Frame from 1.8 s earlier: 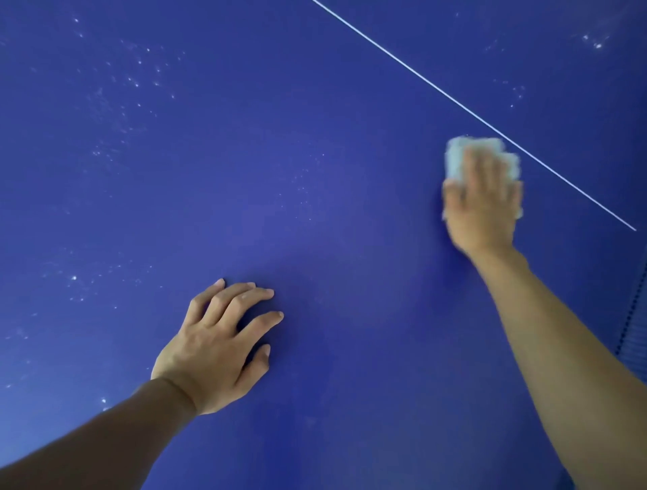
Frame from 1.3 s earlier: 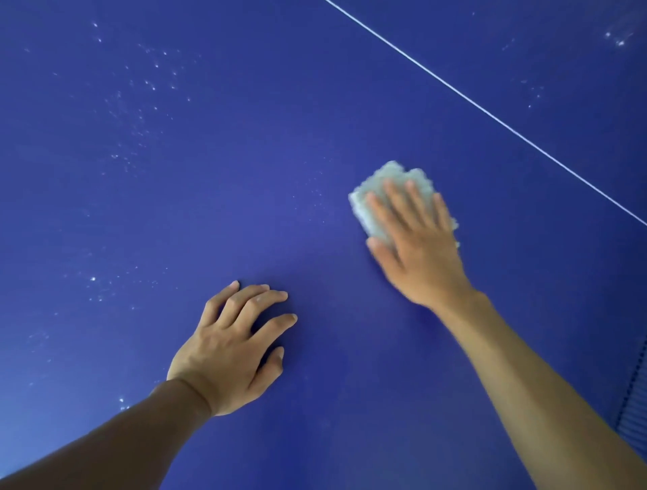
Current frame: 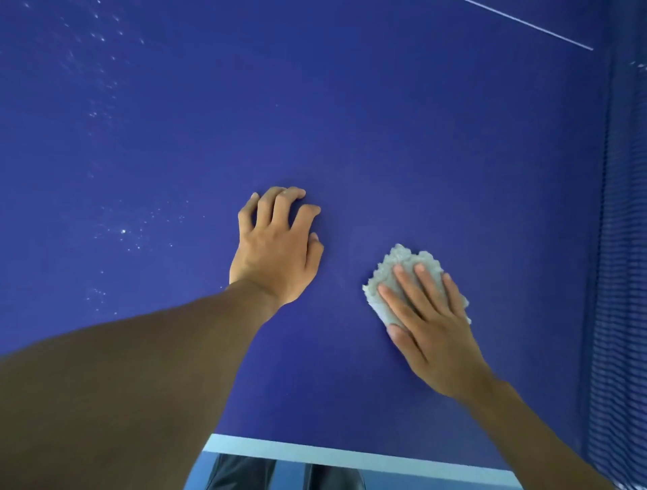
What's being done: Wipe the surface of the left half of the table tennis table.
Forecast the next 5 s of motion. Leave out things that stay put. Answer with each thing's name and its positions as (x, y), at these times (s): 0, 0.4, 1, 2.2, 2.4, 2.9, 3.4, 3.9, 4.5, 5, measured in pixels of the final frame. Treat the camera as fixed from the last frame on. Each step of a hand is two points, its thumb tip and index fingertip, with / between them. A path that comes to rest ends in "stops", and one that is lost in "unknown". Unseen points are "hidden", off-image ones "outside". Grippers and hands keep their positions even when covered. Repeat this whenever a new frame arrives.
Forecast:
light grey cleaning cloth: (416, 293) (425, 270) (451, 370) (326, 292) (222, 331) (260, 293) (355, 348) (260, 372) (182, 259) (246, 176)
left hand: (307, 233)/(305, 214) (306, 233)/(305, 212) (264, 316)/(269, 288) (2, 326)/outside (2, 325)/outside (5, 324)/outside (6, 325)/outside (6, 325)/outside outside (13, 141)/(13, 111)
right hand: (398, 318)/(387, 281) (396, 273)/(410, 236) (418, 364)/(438, 326) (292, 284)/(323, 245) (190, 357)/(195, 309) (222, 297)/(251, 255) (327, 362)/(340, 322) (240, 409)/(229, 361) (149, 290)/(155, 243) (207, 173)/(238, 141)

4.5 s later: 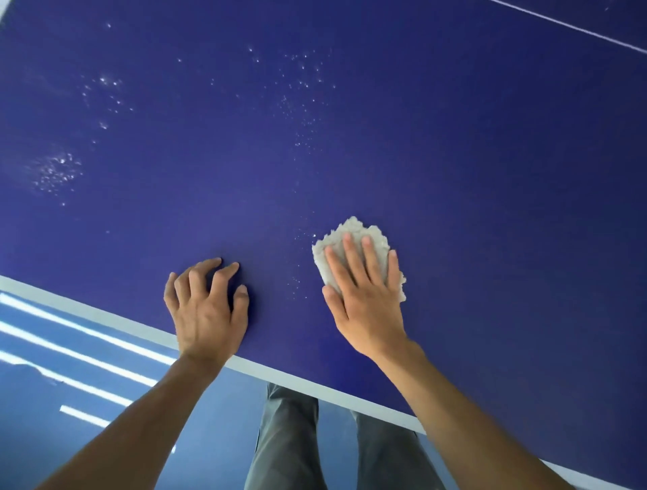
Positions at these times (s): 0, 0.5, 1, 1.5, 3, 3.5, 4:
light grey cleaning cloth: (357, 263) (412, 201) (475, 167) (438, 114) (415, 167) (305, 208) (334, 268)
left hand: (234, 285)/(226, 267) (254, 166)/(251, 143) (255, 166)/(252, 147) (255, 165)/(253, 149) (255, 167)/(254, 149) (245, 158)/(248, 140) (191, 248)/(200, 227)
right hand: (333, 284)/(336, 248) (384, 197)/(404, 171) (450, 160)/(474, 138) (418, 135)/(416, 108) (397, 193)/(388, 164) (286, 233)/(279, 202) (301, 274)/(319, 240)

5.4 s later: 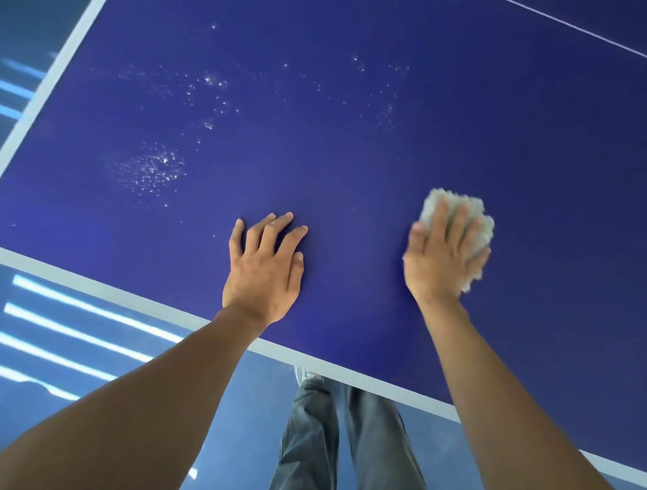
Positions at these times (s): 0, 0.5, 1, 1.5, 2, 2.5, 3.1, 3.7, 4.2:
light grey cleaning cloth: (454, 237) (449, 214) (364, 210) (374, 96) (452, 66) (475, 82) (429, 44) (383, 32) (440, 102)
left hand: (293, 252)/(295, 230) (290, 250)/(291, 228) (293, 250)/(293, 229) (304, 196)/(301, 181) (326, 123)/(315, 108) (324, 125)/(313, 111) (323, 129)/(314, 110) (324, 127)/(318, 108) (325, 128)/(314, 113)
right hand: (423, 226)/(445, 202) (423, 229)/(426, 196) (349, 238)/(336, 206) (351, 115)/(348, 83) (422, 62)/(439, 40) (453, 96)/(450, 72) (407, 59)/(406, 34) (361, 45)/(360, 24) (410, 112)/(418, 93)

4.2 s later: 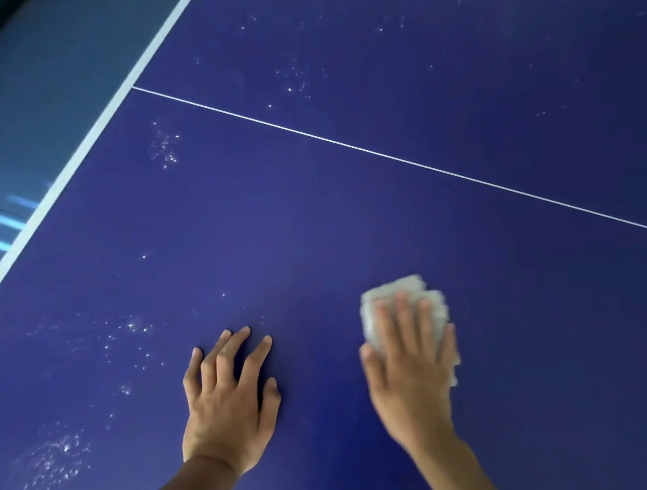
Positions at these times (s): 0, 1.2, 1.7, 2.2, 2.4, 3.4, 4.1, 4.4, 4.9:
light grey cleaning cloth: (407, 329) (483, 449) outside outside outside outside outside outside (63, 440)
left hand: (267, 381)/(260, 342) (264, 382)/(258, 343) outside outside outside outside outside outside outside
right hand: (371, 348)/(382, 307) (440, 445)/(461, 399) outside outside outside outside outside/(153, 449) outside (25, 452)/(57, 396)

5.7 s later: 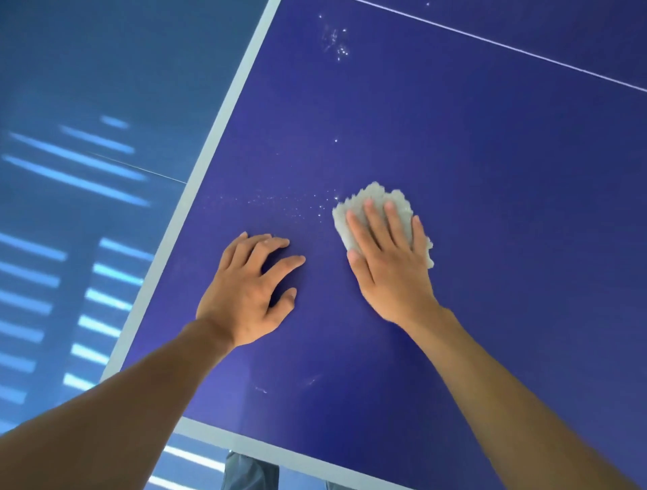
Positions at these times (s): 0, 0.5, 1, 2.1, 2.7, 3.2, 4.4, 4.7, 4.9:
light grey cleaning cloth: (381, 229) (476, 136) (472, 83) (316, 60) (265, 47) (325, 68) (425, 162) (358, 144) (231, 167)
right hand: (361, 250)/(358, 215) (448, 120)/(475, 106) (447, 79)/(470, 52) (298, 71)/(290, 48) (244, 57)/(236, 33) (299, 65)/(302, 40) (407, 164)/(412, 137) (337, 148)/(334, 119) (216, 187)/(194, 160)

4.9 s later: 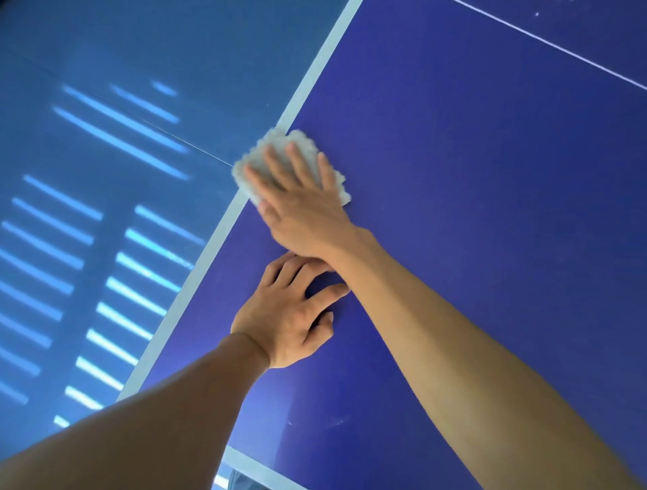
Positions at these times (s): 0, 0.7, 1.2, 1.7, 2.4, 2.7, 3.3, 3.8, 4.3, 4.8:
light grey cleaning cloth: (289, 177) (397, 235) (358, 331) (381, 362) (493, 244) (351, 359) (226, 271) (324, 407) (342, 464) (217, 415)
left hand: (325, 307)/(338, 283) (304, 310)/(314, 287) (177, 383)/(174, 340) (182, 389)/(171, 341) (185, 383)/(174, 337) (184, 382)/(173, 337) (179, 381)/(177, 338) (176, 380)/(182, 339) (169, 392)/(175, 338) (149, 377)/(168, 325)
right hand: (270, 197)/(251, 164) (371, 235)/(380, 196) (332, 347)/(337, 299) (347, 355)/(371, 315) (464, 234)/(488, 202) (334, 395)/(319, 353) (203, 300)/(190, 263) (289, 400)/(323, 356) (308, 456)/(343, 408) (180, 436)/(184, 391)

